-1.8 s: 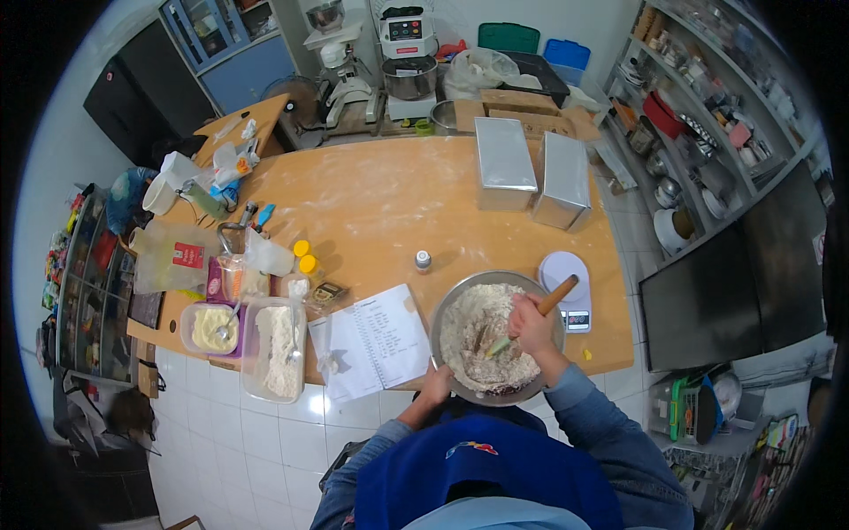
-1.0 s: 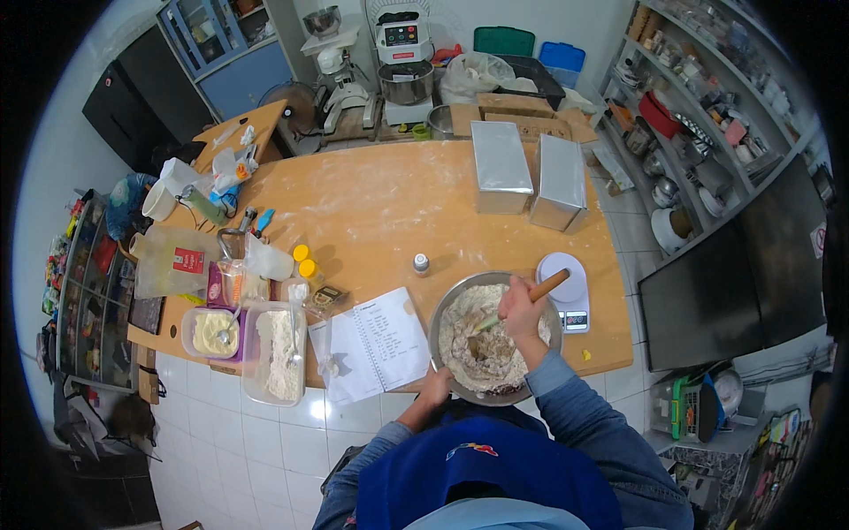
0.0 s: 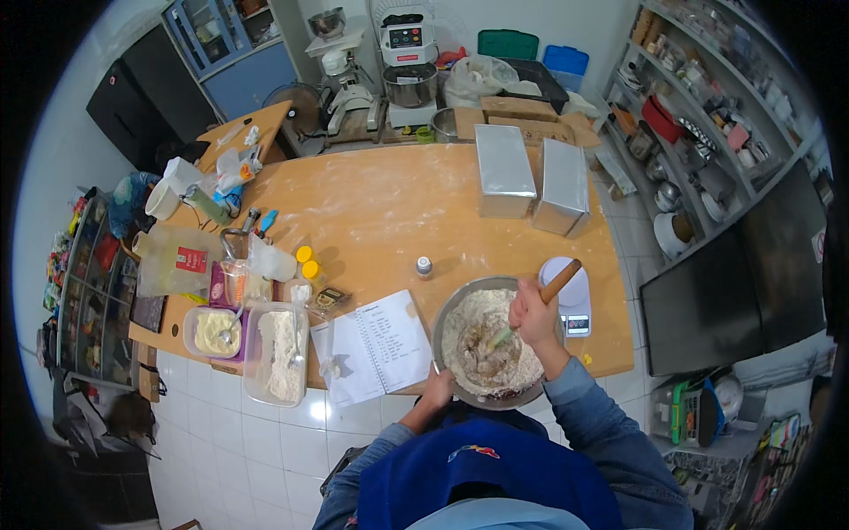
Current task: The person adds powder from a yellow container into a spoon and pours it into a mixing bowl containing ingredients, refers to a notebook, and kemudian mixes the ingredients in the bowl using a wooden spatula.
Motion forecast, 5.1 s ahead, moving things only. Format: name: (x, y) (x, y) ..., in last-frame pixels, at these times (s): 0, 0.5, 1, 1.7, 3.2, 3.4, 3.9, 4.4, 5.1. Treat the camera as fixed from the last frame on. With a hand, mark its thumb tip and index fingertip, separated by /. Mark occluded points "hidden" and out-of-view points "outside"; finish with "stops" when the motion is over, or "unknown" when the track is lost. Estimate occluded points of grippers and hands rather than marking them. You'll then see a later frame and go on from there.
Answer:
green spatula with wooden handle: (536, 303) (500, 322) (518, 310) (542, 300) (519, 314) (529, 292) (540, 328) (558, 333) (556, 341)
right hand: (517, 281)/(525, 302) (475, 308)/(487, 326) (504, 286)/(512, 304) (542, 277)/(538, 292) (511, 288)/(517, 310) (517, 270)/(522, 292) (524, 308)/(532, 328) (545, 313)/(553, 332) (588, 321)/(594, 307)

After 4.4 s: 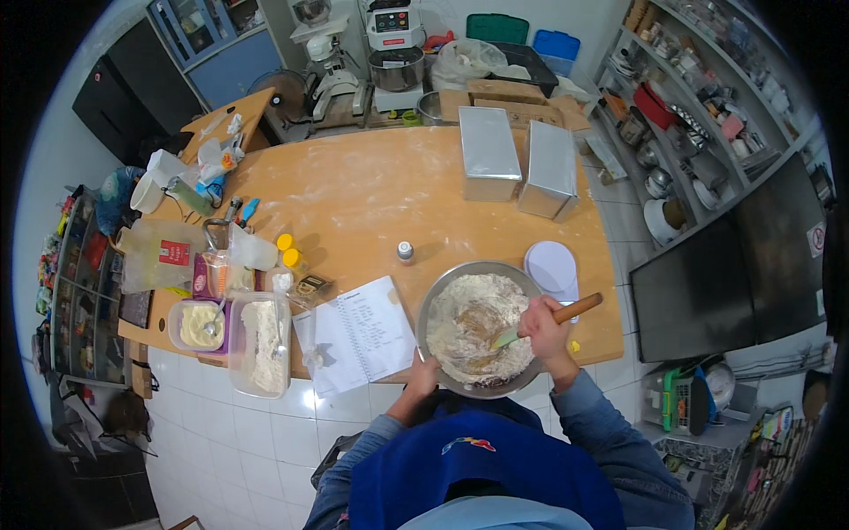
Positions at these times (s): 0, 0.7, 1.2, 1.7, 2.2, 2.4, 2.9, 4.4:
green spatula with wooden handle: (545, 321) (544, 329) (548, 319) (567, 290) (542, 349) (536, 342) (569, 276) (534, 355)
left hand: (439, 360)/(436, 339) (431, 354)/(426, 353) (421, 335)/(417, 338) (426, 316)/(424, 312) (422, 316)/(422, 309) (422, 318)/(420, 310) (422, 318)/(419, 309) (416, 323)/(421, 330)
right hand: (532, 300)/(540, 320) (577, 309)/(583, 295) (537, 329)/(538, 329) (558, 309)/(561, 307) (530, 355)/(531, 352) (518, 343)/(519, 341) (561, 298)/(559, 299) (516, 358)/(517, 356)

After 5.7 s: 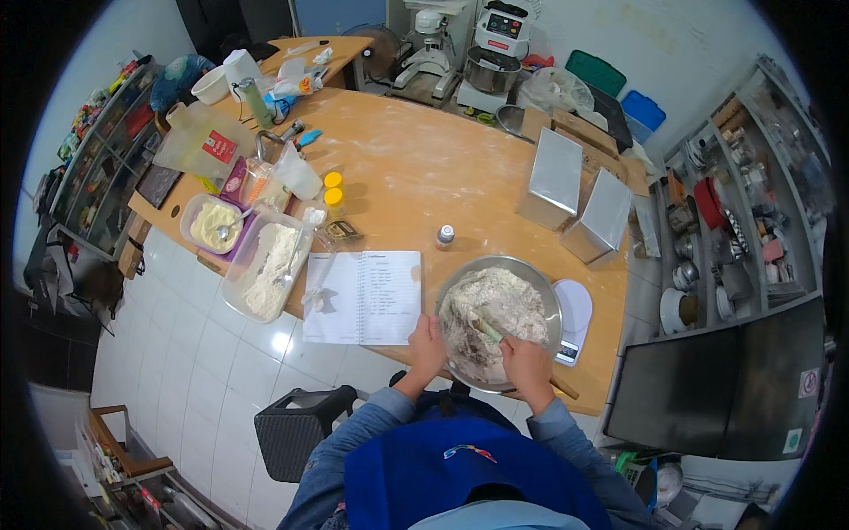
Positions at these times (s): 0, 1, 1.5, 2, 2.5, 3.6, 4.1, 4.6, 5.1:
green spatula with wooden handle: (524, 358) (526, 367) (577, 372) (522, 378) (553, 356) (542, 362) (560, 381) (525, 353) (572, 385)
left hand: (436, 315)/(434, 328) (442, 334)/(437, 340) (448, 343)/(445, 347) (456, 359)/(449, 360) (455, 356)/(448, 357) (457, 345)/(456, 350) (451, 340)/(449, 347) (454, 346)/(450, 352) (448, 331)/(444, 340)
right hand: (506, 347)/(508, 349) (508, 357)/(510, 356) (558, 362)/(557, 360) (509, 371)/(510, 370) (545, 348)/(545, 346) (529, 351)/(527, 346) (543, 378)/(542, 371) (521, 346)/(522, 339) (556, 375)/(554, 372)

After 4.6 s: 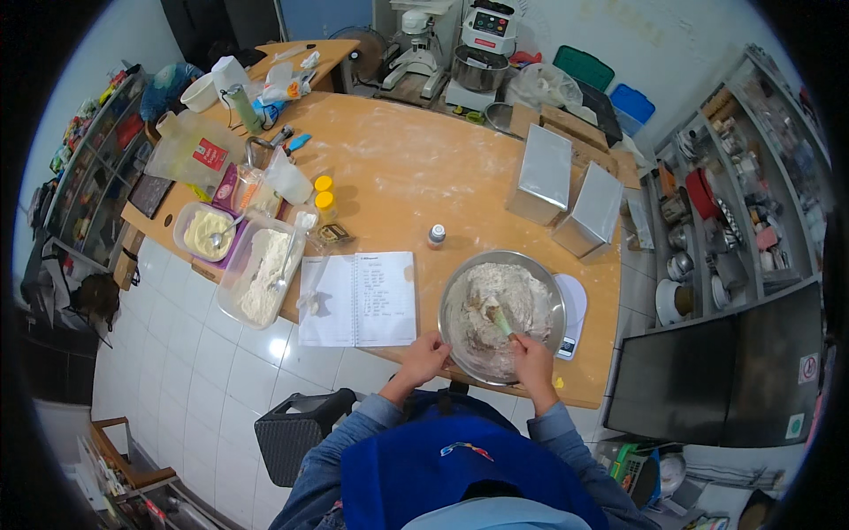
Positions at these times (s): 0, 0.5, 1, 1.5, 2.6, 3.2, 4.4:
green spatula with wooden handle: (520, 348) (569, 379) (524, 360) (562, 362) (564, 372) (528, 370) (519, 363)
left hand: (449, 345)/(446, 351) (442, 330)/(439, 339) (455, 353)/(450, 357) (453, 338)/(450, 346) (458, 349)/(455, 358) stops
right hand: (516, 342)/(517, 335) (552, 370)/(550, 367) (515, 348)/(514, 344) (556, 357)/(556, 352) (558, 365)/(558, 359) (516, 361)/(513, 358) (513, 353)/(513, 348)

